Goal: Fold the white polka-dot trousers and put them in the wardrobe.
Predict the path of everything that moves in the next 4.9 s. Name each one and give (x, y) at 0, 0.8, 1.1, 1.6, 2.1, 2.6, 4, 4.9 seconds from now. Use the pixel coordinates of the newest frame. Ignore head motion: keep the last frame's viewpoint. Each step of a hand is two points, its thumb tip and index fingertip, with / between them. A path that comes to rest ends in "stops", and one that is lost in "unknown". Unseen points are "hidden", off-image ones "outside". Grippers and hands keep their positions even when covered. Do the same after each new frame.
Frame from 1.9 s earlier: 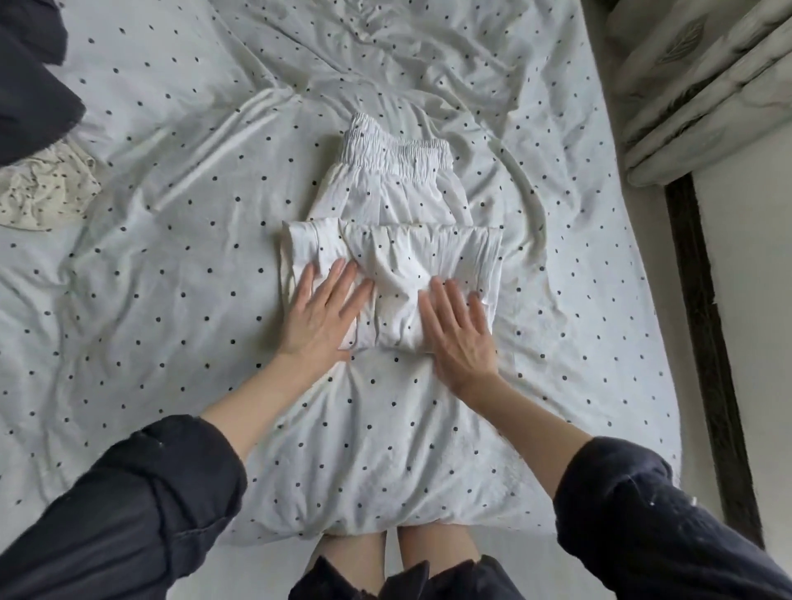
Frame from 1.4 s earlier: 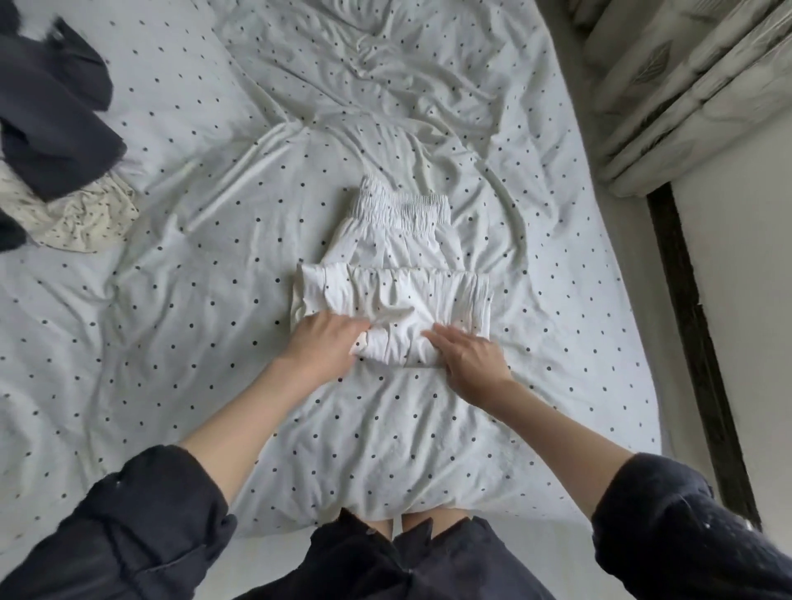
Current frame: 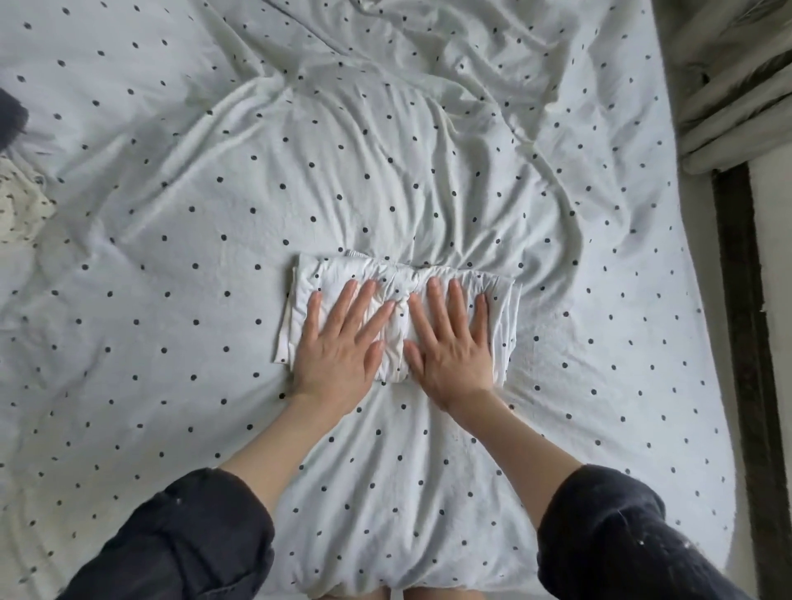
white polka-dot trousers: (398, 317) (402, 323) (371, 327) (372, 326) (371, 327) (551, 438) hidden hidden
left hand: (381, 338)/(388, 292) (318, 355)/(326, 377) (289, 281)/(283, 289) (308, 315)/(310, 317) (310, 329)/(312, 318) (472, 412)/(484, 382) unknown
right hand: (408, 339)/(417, 291) (400, 276)/(398, 264) (423, 296)/(422, 294) (419, 305)/(412, 305) (421, 301)/(439, 298) (696, 505)/(744, 543) unknown

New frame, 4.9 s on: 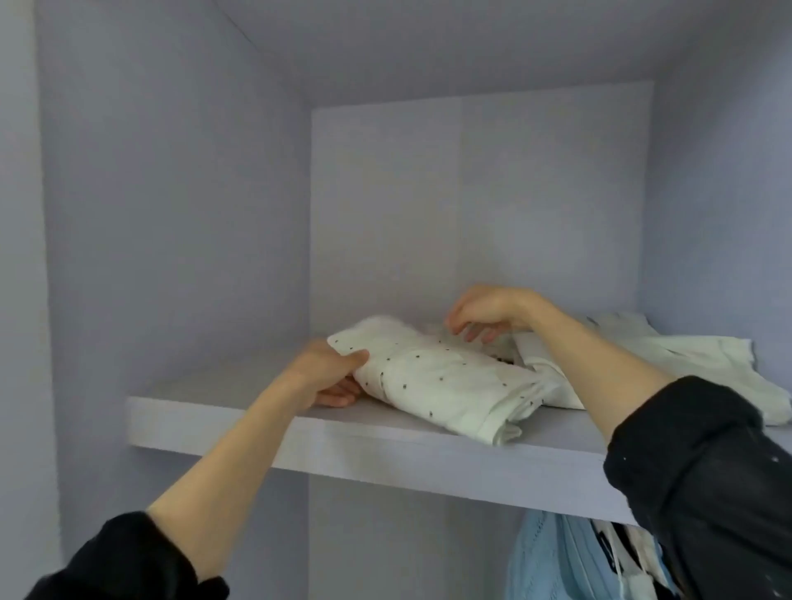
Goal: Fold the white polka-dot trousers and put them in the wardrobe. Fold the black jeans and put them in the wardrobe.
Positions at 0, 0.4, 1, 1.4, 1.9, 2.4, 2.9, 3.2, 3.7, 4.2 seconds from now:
white polka-dot trousers: (433, 377) (441, 392) (413, 361) (429, 353) (387, 362) hidden hidden hidden hidden hidden
left hand: (369, 353)/(361, 373) (393, 346)/(394, 362) (391, 369)/(384, 344) (413, 367)/(405, 341) (473, 384)/(492, 365) unknown
right hand: (443, 326)/(444, 329) (405, 382)/(425, 371) (447, 371)/(421, 348) (467, 361)/(449, 337) (566, 410)/(543, 397) unknown

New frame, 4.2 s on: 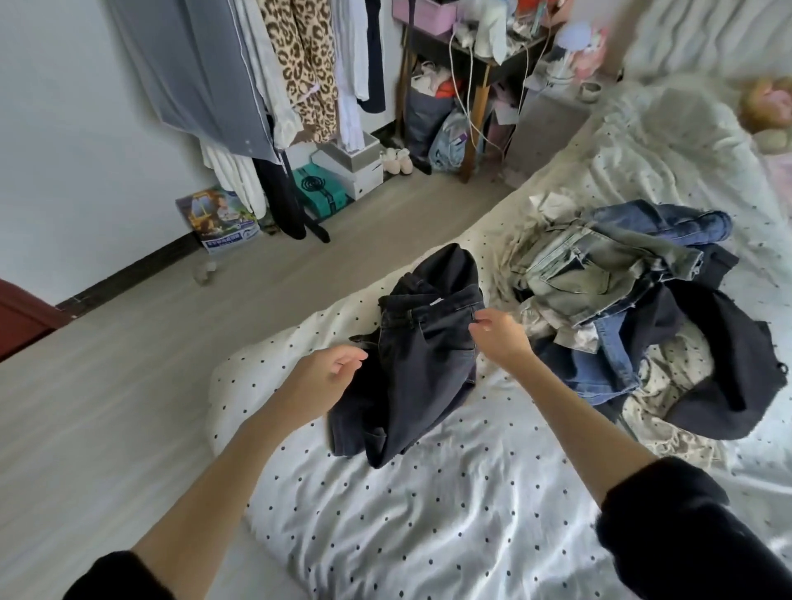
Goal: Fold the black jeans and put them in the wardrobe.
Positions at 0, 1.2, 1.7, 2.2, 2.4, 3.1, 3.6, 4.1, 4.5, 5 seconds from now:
black jeans: (415, 359) (480, 372) (552, 455) (595, 462) (599, 466) outside hidden outside hidden hidden
left hand: (351, 357)/(369, 354) (479, 329)/(576, 248) (518, 355)/(526, 356) (531, 313)/(563, 347) (523, 334)/(580, 331) unknown
right hand: (475, 325)/(476, 313) (700, 366)/(681, 350) outside outside outside unknown

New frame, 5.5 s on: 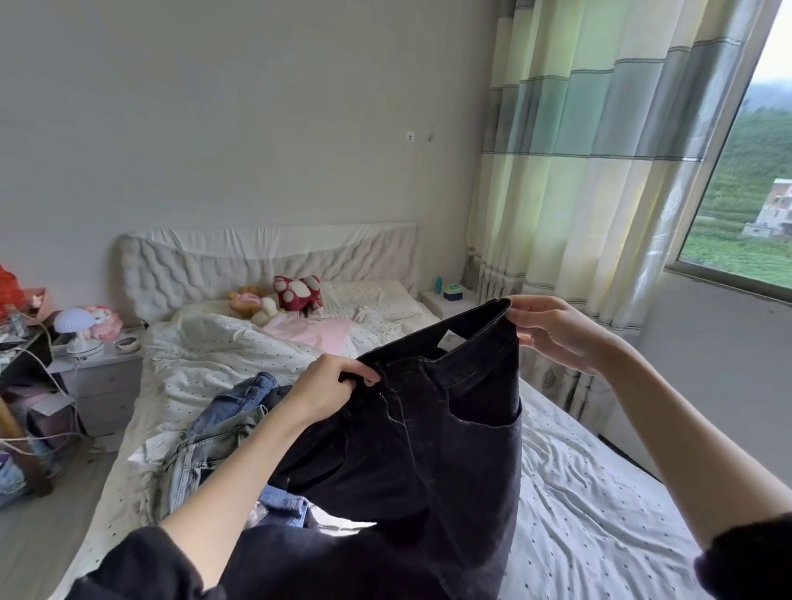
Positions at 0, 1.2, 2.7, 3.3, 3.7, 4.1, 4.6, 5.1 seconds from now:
black jeans: (415, 482) (415, 492) (413, 550) (452, 567) (527, 525) (688, 358) (772, 261) (551, 346)
left hand: (343, 384)/(381, 380) (384, 396)/(381, 382) (343, 499)/(335, 439) (362, 523)/(362, 444) (389, 409)/(382, 403) (459, 148)/(445, 145) (498, 93)/(495, 95) (466, 273)/(458, 268)
right hand: (503, 318)/(478, 310) (470, 316)/(452, 310) (517, 324)/(511, 312) (594, 334)/(585, 324) (642, 316)/(629, 310) (740, 154)/(724, 148) outside (589, 250)/(586, 247)

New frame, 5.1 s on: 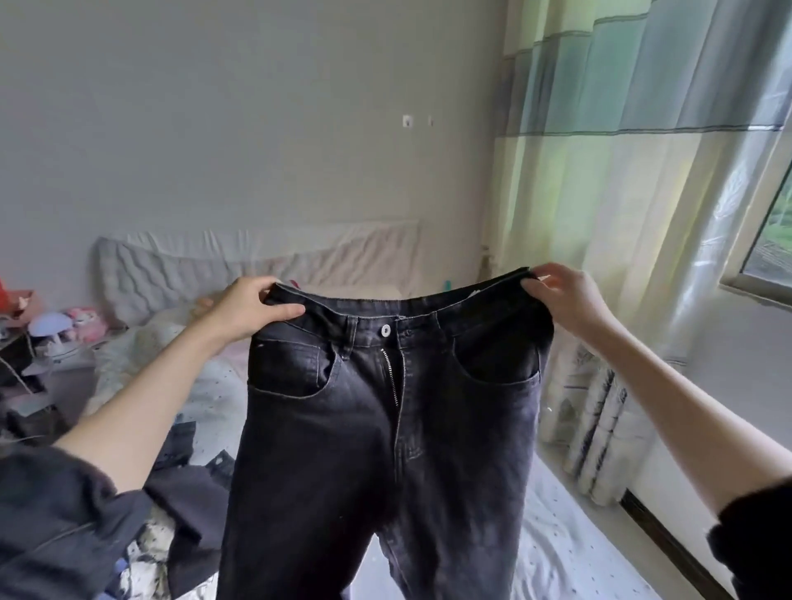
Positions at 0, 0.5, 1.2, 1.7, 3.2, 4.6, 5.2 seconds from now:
black jeans: (390, 464) (389, 488) (389, 488) outside outside outside outside
left hand: (305, 314)/(296, 305) (344, 385)/(336, 368) outside/(321, 577) outside outside outside outside
right hand: (519, 279)/(520, 272) (434, 389)/(444, 381) outside/(427, 586) outside outside outside outside

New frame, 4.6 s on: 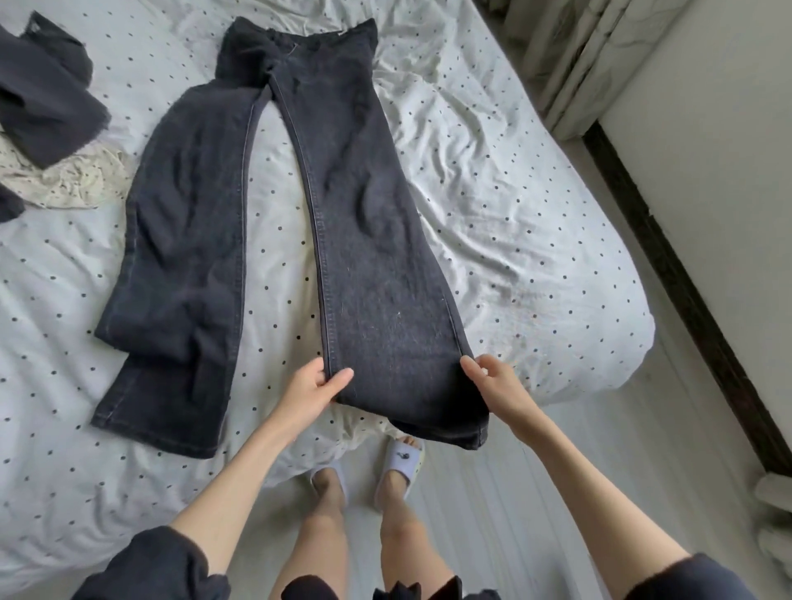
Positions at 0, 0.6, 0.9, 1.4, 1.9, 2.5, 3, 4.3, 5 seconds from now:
black jeans: (316, 223) (306, 230) (306, 230) (273, 241) (262, 249) (311, 252) (340, 245) (359, 238) (359, 241)
left hand: (347, 369)/(350, 365) (322, 479)/(325, 471) (214, 419)/(224, 412) (125, 386)/(118, 371) (131, 441)/(132, 438) (339, 380)/(320, 395) (393, 398)/(394, 375) (290, 273)/(293, 270) (337, 393)/(329, 390)
right hand: (458, 357)/(470, 378) (447, 442)/(450, 429) (368, 410)/(368, 405) (204, 397)/(223, 398) (238, 448)/(249, 444) (398, 385)/(380, 389) (391, 334)/(384, 356) (451, 279)/(490, 307) (441, 393)/(445, 405)

